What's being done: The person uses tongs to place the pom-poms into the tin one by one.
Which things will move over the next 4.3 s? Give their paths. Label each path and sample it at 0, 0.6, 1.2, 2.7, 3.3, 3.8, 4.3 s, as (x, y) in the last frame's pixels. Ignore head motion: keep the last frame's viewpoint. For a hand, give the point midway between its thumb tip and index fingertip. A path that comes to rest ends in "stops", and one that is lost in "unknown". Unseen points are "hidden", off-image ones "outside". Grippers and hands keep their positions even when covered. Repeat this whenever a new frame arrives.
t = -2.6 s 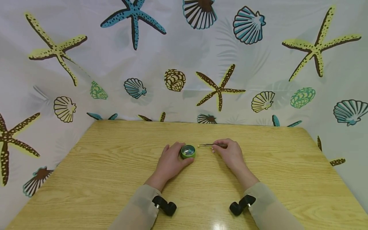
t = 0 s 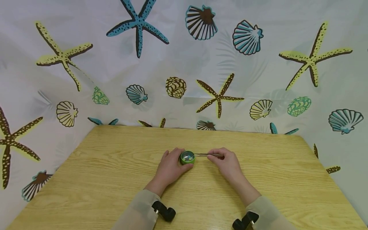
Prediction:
metal tweezers: (206, 155) (218, 149) (227, 149) (228, 152) (228, 150) (225, 148) (212, 149)
yellow pom-pom: hidden (212, 152) (212, 152) (212, 152) (213, 150) (209, 147) (196, 149)
right hand: (196, 151) (205, 146) (213, 146) (214, 148) (215, 147) (212, 145) (201, 146)

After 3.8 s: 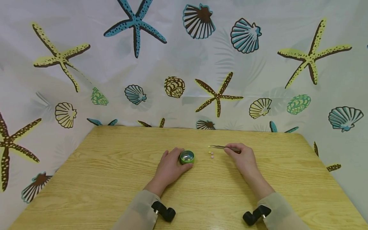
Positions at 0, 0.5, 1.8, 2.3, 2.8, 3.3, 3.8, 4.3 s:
metal tweezers: (224, 148) (212, 149) (210, 149) (220, 147) (224, 149) stops
yellow pom-pom: (209, 146) (196, 149) hidden hidden hidden hidden hidden hidden
right hand: (211, 144) (201, 146) (198, 146) (206, 144) (210, 145) stops

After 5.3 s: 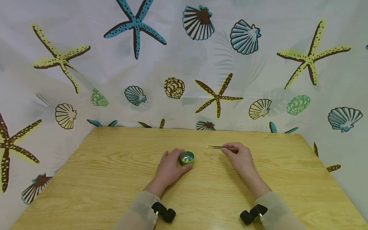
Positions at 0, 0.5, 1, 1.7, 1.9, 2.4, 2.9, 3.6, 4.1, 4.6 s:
metal tweezers: (223, 148) (212, 147) (202, 151) (202, 153) (203, 151) (214, 148) (223, 148) (228, 150) stops
yellow pom-pom: (207, 147) (195, 148) (186, 153) hidden hidden hidden hidden hidden hidden hidden
right hand: (209, 144) (199, 144) (191, 148) (191, 149) (192, 148) (201, 146) (209, 145) (213, 146) stops

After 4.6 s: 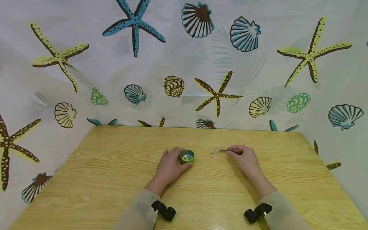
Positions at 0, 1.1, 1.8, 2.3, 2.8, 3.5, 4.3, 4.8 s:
metal tweezers: (228, 150) (228, 148) (224, 146) (220, 146) (212, 148) (205, 151) (206, 150) (215, 148)
pink pom-pom: (213, 152) (213, 149) (209, 146) (203, 146) (195, 149) (189, 153) hidden hidden
right hand: (214, 147) (214, 146) (210, 144) (206, 144) (199, 145) (194, 148) (195, 147) (203, 145)

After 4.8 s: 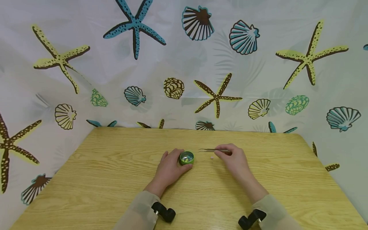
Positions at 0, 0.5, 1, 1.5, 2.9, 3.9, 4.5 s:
metal tweezers: (215, 149) (223, 150) (227, 152) (228, 154) (228, 155) (223, 150) (210, 150)
pink pom-pom: (212, 158) (212, 158) (212, 158) (212, 158) (212, 156) (207, 151) (194, 152)
right hand: (203, 146) (209, 146) (213, 148) (214, 150) (214, 151) (210, 147) (199, 147)

